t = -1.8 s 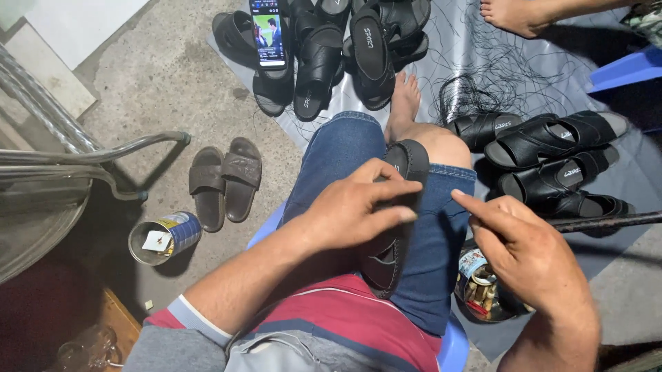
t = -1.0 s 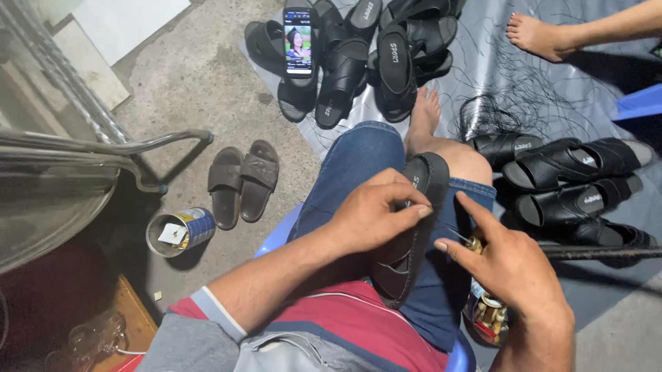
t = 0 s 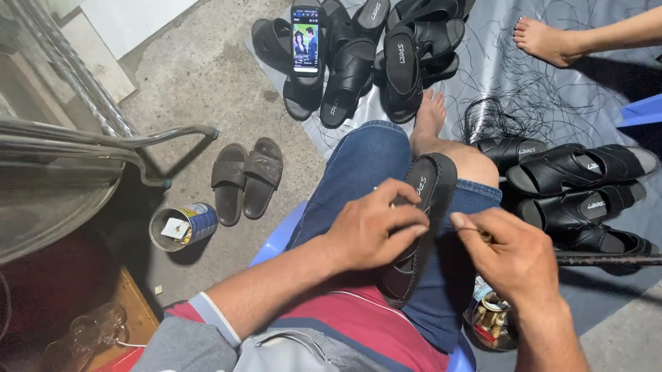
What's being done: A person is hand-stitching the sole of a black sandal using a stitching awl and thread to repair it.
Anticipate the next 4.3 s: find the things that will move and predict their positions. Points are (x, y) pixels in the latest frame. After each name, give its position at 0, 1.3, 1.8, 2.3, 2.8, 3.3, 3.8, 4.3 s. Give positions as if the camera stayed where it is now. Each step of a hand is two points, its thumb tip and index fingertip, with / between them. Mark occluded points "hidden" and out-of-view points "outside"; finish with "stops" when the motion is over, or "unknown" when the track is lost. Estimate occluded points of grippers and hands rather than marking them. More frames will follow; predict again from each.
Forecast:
brass-handled stitching awl: (482, 236) (469, 233) (472, 234) (477, 238) (453, 228) (433, 215) (432, 216) (438, 224)
left hand: (421, 230)/(424, 223) (406, 208)/(413, 224) (417, 220)/(425, 207) (387, 203)/(386, 209) (422, 237)/(430, 199) (411, 224)/(409, 220) (411, 225)/(410, 220) (435, 242)/(434, 233)
right hand: (457, 221)/(460, 226) (444, 217)/(441, 210) (447, 216)/(442, 210) (452, 226)/(447, 220) (469, 247)/(448, 222) (462, 232)/(437, 212) (460, 232)/(435, 213) (458, 249)/(444, 221)

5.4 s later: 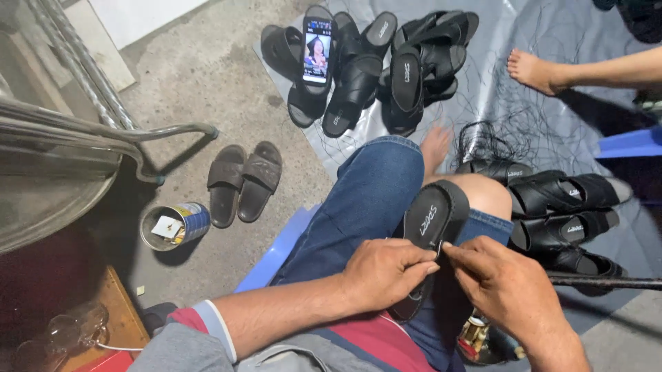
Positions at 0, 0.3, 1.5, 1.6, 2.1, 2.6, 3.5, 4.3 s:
black sandal: (424, 245) (423, 240) (439, 248) (438, 248) (441, 245) (443, 253) (441, 247) (444, 244)
brass-handled stitching awl: (441, 249) (438, 245) (454, 246) (454, 245) hidden hidden (466, 265) (496, 253)
left hand: (434, 265)/(437, 255) (431, 261)/(433, 251) (433, 240)/(437, 219) (434, 244)/(442, 224) (428, 238)/(465, 233) (451, 259)/(468, 236) (429, 259)/(440, 253) (429, 227)/(426, 235)
right hand: (455, 265)/(444, 245) (455, 262)/(445, 245) (464, 262)/(455, 251) (464, 261)/(455, 249) (481, 273)/(461, 249) (508, 285)/(487, 254) (442, 264)/(443, 256) (473, 242)/(476, 235)

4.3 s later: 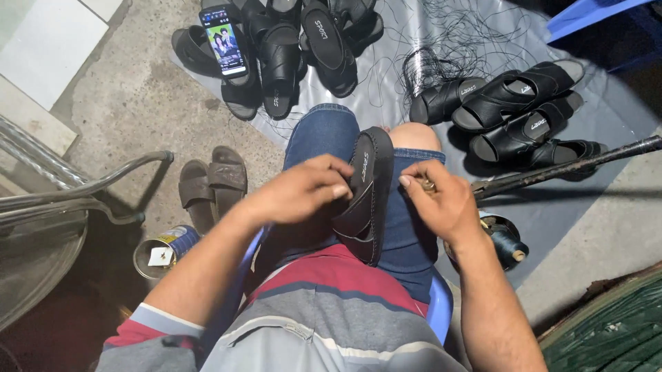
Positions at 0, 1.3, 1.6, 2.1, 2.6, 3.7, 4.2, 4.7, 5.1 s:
brass-handled stitching awl: (426, 185) (382, 188) (376, 186) (373, 186) (369, 188) (370, 183) (405, 188) (442, 194) (394, 185)
left hand: (344, 186)/(348, 193) (360, 199)/(364, 165) (366, 200)/(362, 193) (360, 199)/(360, 189) (364, 200)/(366, 192) (351, 182)/(353, 165) (346, 185)/(384, 176) (380, 181)/(384, 180) (367, 203)/(370, 196)
right hand: (403, 182)/(404, 175) (406, 200)/(383, 184) (404, 196)/(380, 183) (399, 193)/(378, 185) (389, 198)/(378, 189) (381, 195)/(376, 183) (456, 187)/(424, 164) (413, 211)/(416, 155) (396, 191)/(398, 185)

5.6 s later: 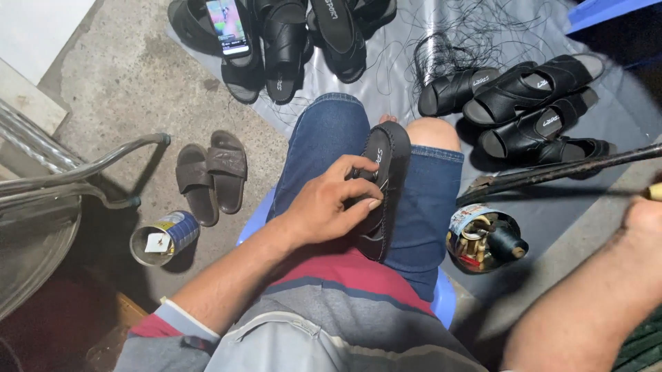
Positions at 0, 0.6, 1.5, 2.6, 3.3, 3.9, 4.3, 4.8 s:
brass-handled stitching awl: (419, 186) (429, 184) (439, 195) (393, 184) (390, 189) (395, 186) stops
left hand: (372, 203)/(378, 197) (328, 143)/(345, 165) (339, 173)/(353, 165) (381, 196)/(380, 191) (384, 198)/(383, 193) (384, 199)/(386, 191) (337, 195)/(340, 197) (363, 184)/(373, 169)

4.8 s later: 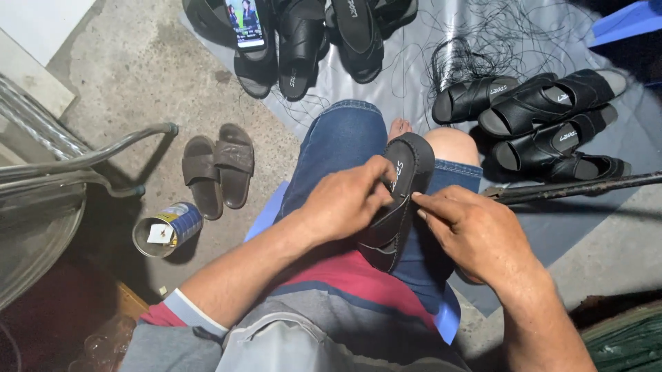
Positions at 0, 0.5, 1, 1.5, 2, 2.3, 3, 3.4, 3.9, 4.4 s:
brass-handled stitching awl: (409, 196) (430, 203) (455, 212) (430, 221) (443, 217) (450, 215) (456, 208) (452, 204) (460, 204) (461, 203)
left hand: (379, 196)/(390, 181) (391, 198)/(420, 187) (413, 201)/(418, 194) (393, 221)/(399, 215) (380, 212)/(396, 199) (371, 198)/(375, 187) (396, 207)/(403, 183) (374, 196)/(397, 180) (290, 134)/(291, 151) (406, 217)/(408, 182)
right hand: (423, 213)/(413, 196) (494, 216)/(471, 190) (436, 221)/(435, 178) (410, 222)/(414, 217) (656, 182)/(661, 164) (428, 208)/(430, 189) (432, 198)/(433, 196) (428, 193)/(432, 194) (429, 195)/(434, 190) (433, 193)/(436, 189)

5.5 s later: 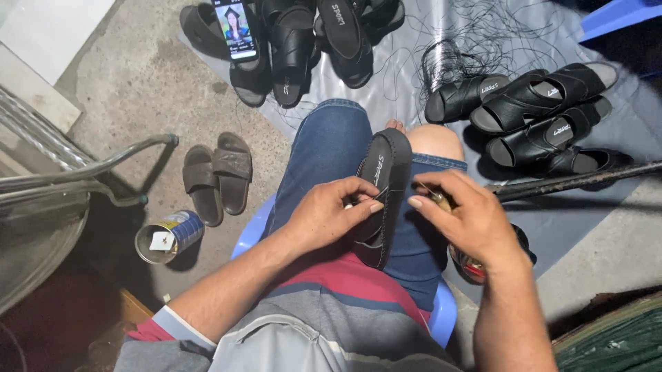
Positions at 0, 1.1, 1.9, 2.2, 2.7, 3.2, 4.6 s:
brass-handled stitching awl: (439, 197) (391, 191) (391, 195) (390, 194) (390, 191) (389, 189) (415, 194)
left hand: (376, 206)/(377, 193) (379, 209)/(382, 200) (382, 211)/(386, 203) (376, 210)/(384, 203) (366, 201)/(375, 197) (372, 196)/(386, 176) (384, 215)/(388, 206)
right hand: (415, 198)/(416, 176) (415, 211)/(399, 195) (408, 211)/(402, 201) (402, 213)/(402, 203) (400, 202)/(395, 191) (399, 201)/(393, 189) (409, 204)/(411, 195)

